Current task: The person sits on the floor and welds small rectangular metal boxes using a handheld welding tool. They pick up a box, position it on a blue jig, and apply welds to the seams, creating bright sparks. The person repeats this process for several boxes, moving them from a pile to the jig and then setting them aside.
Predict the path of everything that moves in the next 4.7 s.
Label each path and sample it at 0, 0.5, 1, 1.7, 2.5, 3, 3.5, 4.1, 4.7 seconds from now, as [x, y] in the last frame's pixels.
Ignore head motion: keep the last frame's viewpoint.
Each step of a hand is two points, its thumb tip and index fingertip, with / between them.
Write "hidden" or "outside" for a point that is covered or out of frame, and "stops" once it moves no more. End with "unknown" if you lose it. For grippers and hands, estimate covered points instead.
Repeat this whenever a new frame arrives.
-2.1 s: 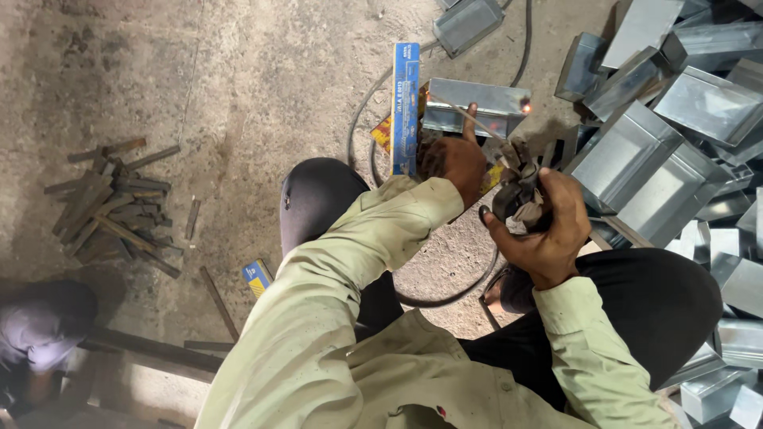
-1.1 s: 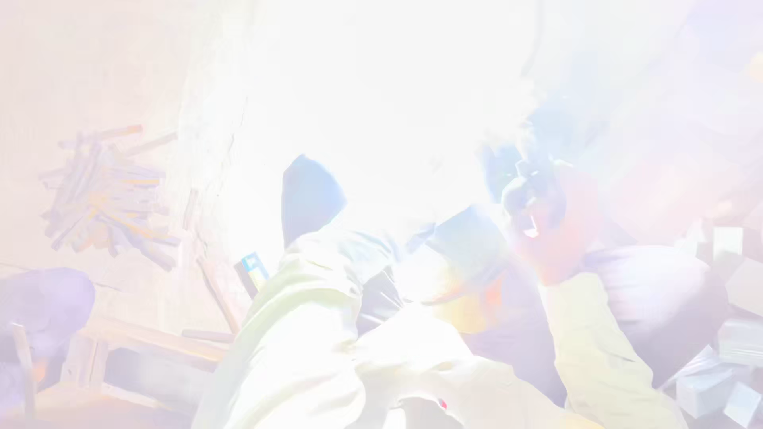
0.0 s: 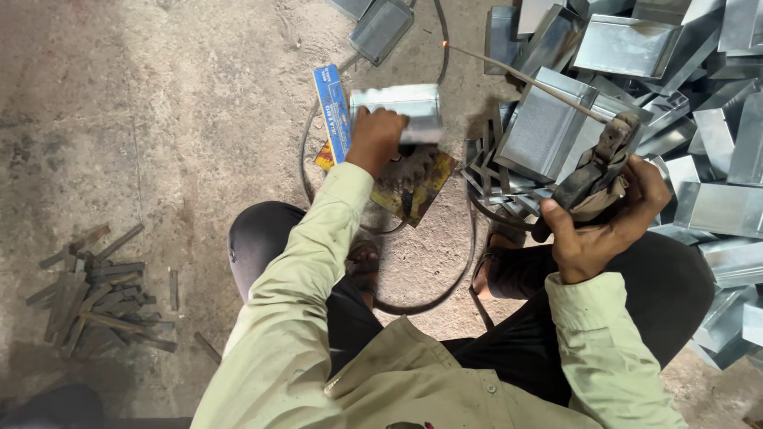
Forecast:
welding electrode holder with rod: [594, 176] [547, 173] [530, 173] [533, 173] [575, 180] [576, 164] [538, 171] [525, 171] [528, 168]
left hand: [391, 126]/[399, 125] [374, 96]/[385, 93] [360, 71]/[364, 58] [343, 59]/[344, 48] [387, 115]/[387, 86] [391, 116]/[384, 75] [335, 47]/[320, 24] [325, 46]/[313, 26] [324, 46]/[312, 26]
right hand: [547, 199]/[631, 167] [510, 199]/[575, 156] [498, 197]/[552, 151] [499, 196]/[554, 150] [596, 153]/[585, 159] [530, 188]/[571, 160] [506, 194]/[559, 149] [497, 196]/[546, 148] [496, 191]/[547, 144]

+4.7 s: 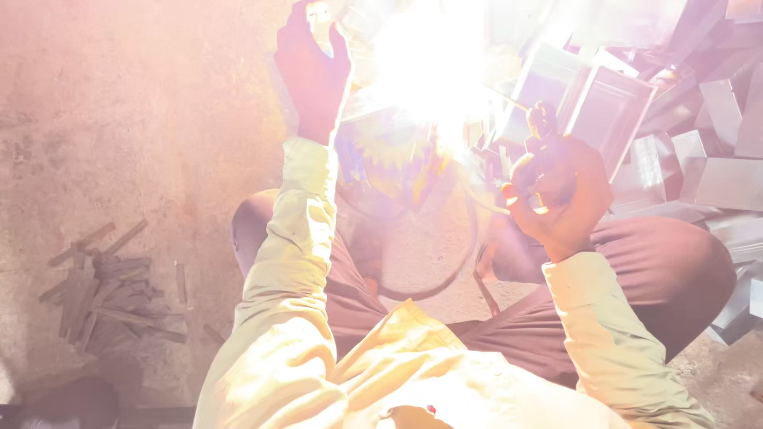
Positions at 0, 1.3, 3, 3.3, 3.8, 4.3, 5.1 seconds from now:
welding electrode holder with rod: [542, 161] [545, 178] [504, 157] [575, 126] [690, 171] [746, 190] [656, 154]
small rectangular metal box: [400, 111] [400, 111] [400, 111] [384, 114] [435, 132] hidden hidden
small rectangular metal box: [546, 93] [546, 93] [546, 93] [546, 93] [546, 93] [546, 93] [411, 108]
left hand: [332, 30]/[321, 9] [328, 25]/[307, 6] [297, 26]/[283, 33] [380, 85]/[364, 39] [403, 132]/[411, 116] [511, 52]/[485, 36] [401, 114]/[414, 82]
right hand: [508, 184]/[564, 136] [508, 183]/[564, 138] [479, 186]/[529, 136] [527, 153]/[604, 117] [629, 182]/[730, 168] outside [615, 166]/[694, 143]

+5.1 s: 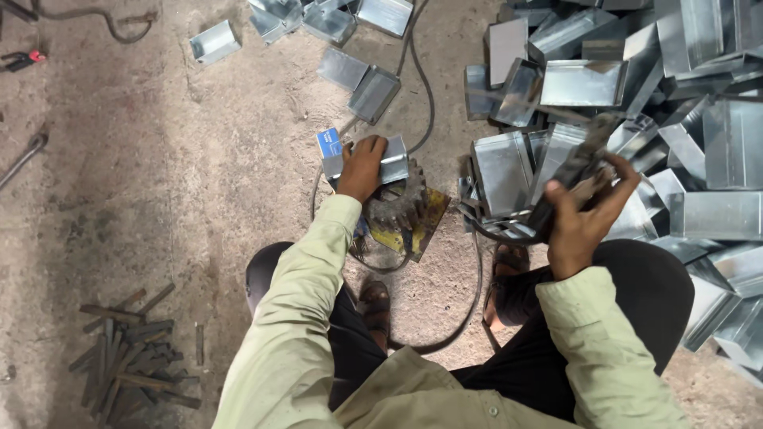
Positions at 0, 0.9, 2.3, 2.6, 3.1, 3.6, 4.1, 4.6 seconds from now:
welding electrode holder with rod: [578, 173] [471, 206] [478, 203] [479, 201] [496, 189] [397, 211] [395, 205] [392, 205]
small rectangular metal box: [376, 162] [358, 163] [352, 162] [356, 160] [351, 162] [367, 161] [371, 153] [368, 154]
left hand: [377, 169]/[384, 142] [382, 206]/[377, 201] [376, 203]/[371, 193] [379, 193]/[369, 183] [379, 204]/[369, 194] [397, 203]/[385, 196] [404, 199]/[393, 196] [403, 199]/[396, 196]
right hand: [549, 187]/[605, 160] [461, 230]/[486, 186] [461, 227]/[485, 184] [460, 224]/[481, 183] [471, 212]/[515, 166] [394, 238]/[402, 191] [387, 226]/[395, 183] [387, 231]/[395, 185]

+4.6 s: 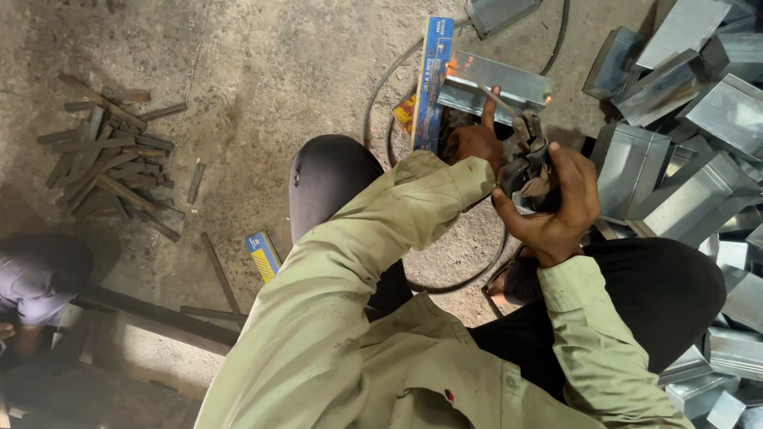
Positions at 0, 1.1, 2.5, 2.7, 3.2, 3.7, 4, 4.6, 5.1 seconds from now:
welding electrode holder with rod: [528, 164] [535, 167] [646, 187] [593, 170] [547, 162] [550, 155] [570, 162] [476, 128] [472, 119]
small rectangular metal box: [495, 88] [492, 91] [452, 66] [444, 50] [435, 38] stops
left hand: [486, 154]/[478, 146] [491, 145]/[488, 94] [438, 76]/[454, 64] [437, 58]/[455, 41] outside outside outside outside unknown
right hand: [498, 186]/[554, 146] [507, 186]/[566, 147] [597, 187]/[696, 184] [545, 180]/[629, 162] [511, 179]/[578, 145] [509, 174]/[572, 142] [521, 176]/[596, 154] [444, 150]/[495, 103] [445, 143]/[494, 97]

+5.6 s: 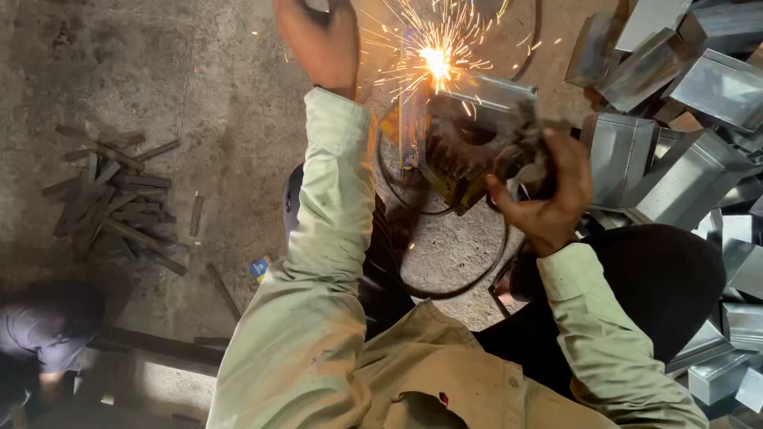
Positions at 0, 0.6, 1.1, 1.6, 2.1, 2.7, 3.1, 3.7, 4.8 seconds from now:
welding electrode holder with rod: [525, 153] [712, 166] outside outside [720, 216] [614, 199] [595, 195] [600, 196] [531, 164]
small rectangular metal box: [691, 182] [691, 182] [691, 182] [705, 181] [499, 107] [478, 104] [471, 102] [470, 98] [464, 99]
left hand: outside [460, 112]/[474, 71] [519, 14]/outside [633, 157]/[639, 142] [453, 98]/[466, 78] [447, 146]/[458, 116] [452, 153]/[443, 147] [457, 146]/[448, 141] [464, 153]/[457, 143]
right hand: [494, 176]/[545, 134] [645, 179]/[755, 163] outside outside [727, 210]/outside [575, 212]/[648, 183] [559, 209]/[625, 174] [565, 211]/[632, 177] [498, 187]/[553, 143]

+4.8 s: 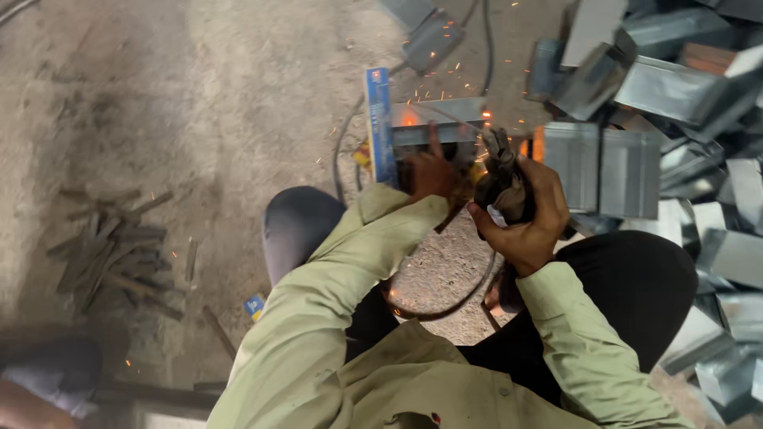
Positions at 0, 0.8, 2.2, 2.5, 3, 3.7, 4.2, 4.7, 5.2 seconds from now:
welding electrode holder with rod: [502, 179] [453, 181] [578, 185] [578, 184] [576, 184] [575, 183] [573, 178] [592, 177] [601, 174]
small rectangular metal box: [439, 123] [413, 122] [434, 118] [440, 119] [442, 120] [439, 122] [429, 123] [437, 113] [443, 118]
left hand: [446, 173]/[439, 163] [440, 181]/[430, 168] [428, 173]/[422, 163] [430, 172]/[422, 165] [429, 171]/[422, 162] [424, 177]/[419, 166] [426, 175]/[427, 157] [432, 127]/[433, 112] [438, 153]/[428, 143]
right hand: [474, 202]/[519, 158] [436, 207]/[468, 164] [546, 205]/[600, 170] [545, 204]/[600, 169] [544, 204]/[600, 167] [540, 204]/[595, 168] [542, 200]/[600, 166] [550, 193]/[616, 166] [561, 190]/[627, 164]

